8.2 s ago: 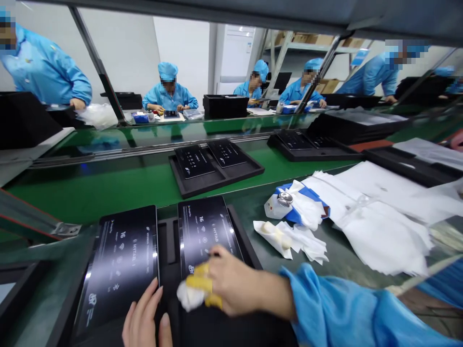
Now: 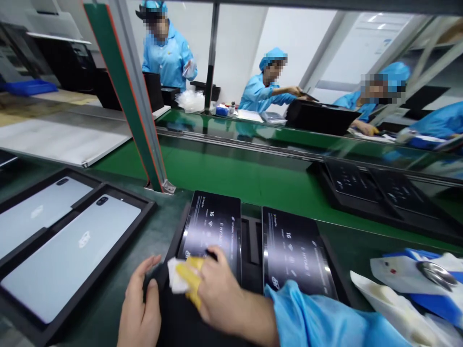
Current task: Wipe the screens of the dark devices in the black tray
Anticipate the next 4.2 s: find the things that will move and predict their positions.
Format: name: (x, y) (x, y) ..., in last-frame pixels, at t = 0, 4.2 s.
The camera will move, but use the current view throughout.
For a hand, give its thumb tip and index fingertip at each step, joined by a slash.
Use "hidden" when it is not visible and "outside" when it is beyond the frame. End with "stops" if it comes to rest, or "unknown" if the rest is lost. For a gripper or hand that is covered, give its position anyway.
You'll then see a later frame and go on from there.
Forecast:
white wiping cloth: (178, 276) (198, 204)
right hand: (192, 287)/(180, 262) (203, 218)/(202, 206)

